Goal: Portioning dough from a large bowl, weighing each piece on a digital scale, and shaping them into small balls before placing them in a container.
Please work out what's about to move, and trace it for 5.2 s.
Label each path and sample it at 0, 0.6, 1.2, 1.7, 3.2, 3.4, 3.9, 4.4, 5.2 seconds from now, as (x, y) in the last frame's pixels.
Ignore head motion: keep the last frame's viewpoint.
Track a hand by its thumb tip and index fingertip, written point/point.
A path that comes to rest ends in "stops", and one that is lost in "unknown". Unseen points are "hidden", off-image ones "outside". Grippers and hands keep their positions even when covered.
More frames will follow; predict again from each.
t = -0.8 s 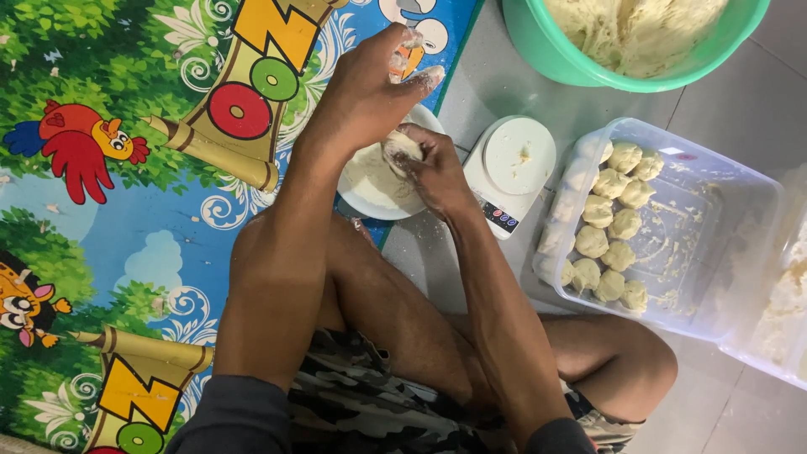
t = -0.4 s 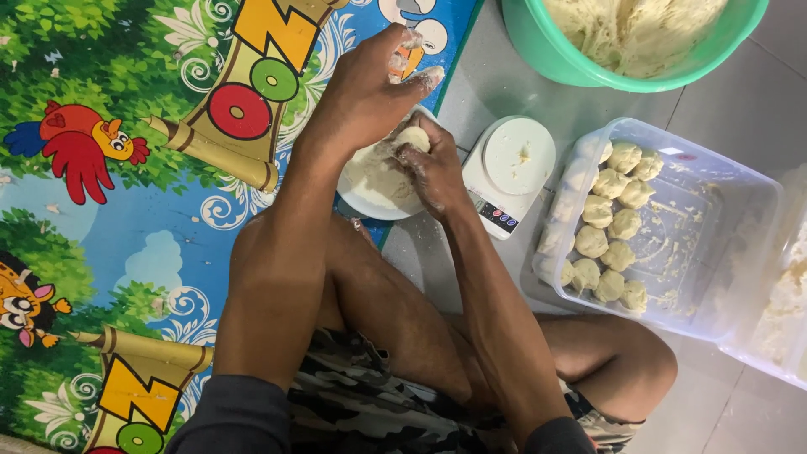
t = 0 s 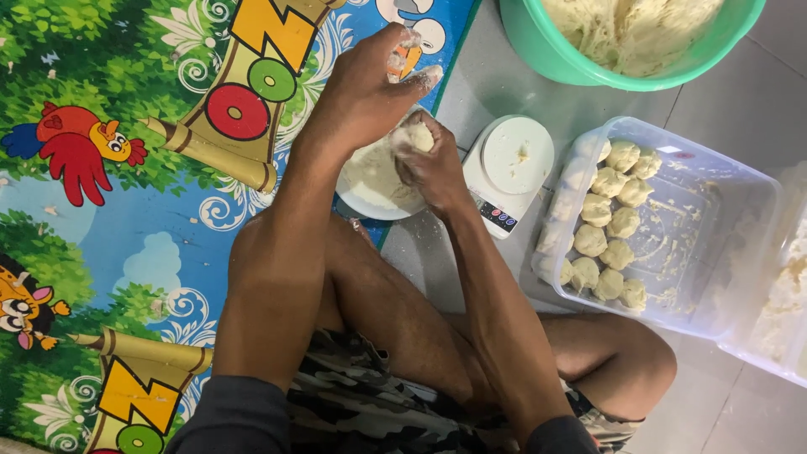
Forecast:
small piece of dough: (416, 139) (372, 167) (396, 149) (392, 151) (370, 167) (367, 165) (397, 143) (381, 154) (397, 143)
right hand: (388, 145)/(396, 132) (379, 178)/(358, 156) (381, 162)/(376, 133) (379, 162)/(382, 110) (390, 157)/(381, 153) (387, 155)/(384, 157) (398, 144)/(396, 129) (380, 161)/(380, 148) (393, 137)/(390, 143)

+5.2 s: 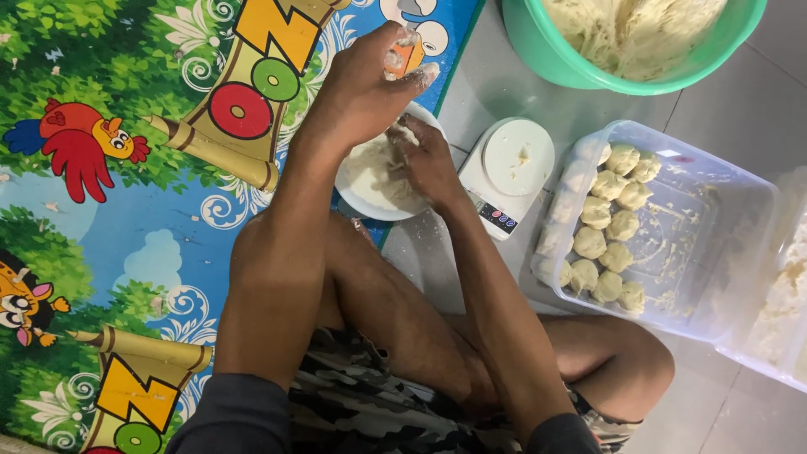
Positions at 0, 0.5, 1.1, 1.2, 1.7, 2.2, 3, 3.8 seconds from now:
right hand: (395, 136)/(391, 142) (412, 130)/(386, 128) (385, 153)/(389, 138) (384, 156)/(392, 107) (401, 123)/(389, 133) (395, 146)/(395, 118) (390, 147)/(406, 136) (387, 154)/(392, 132)

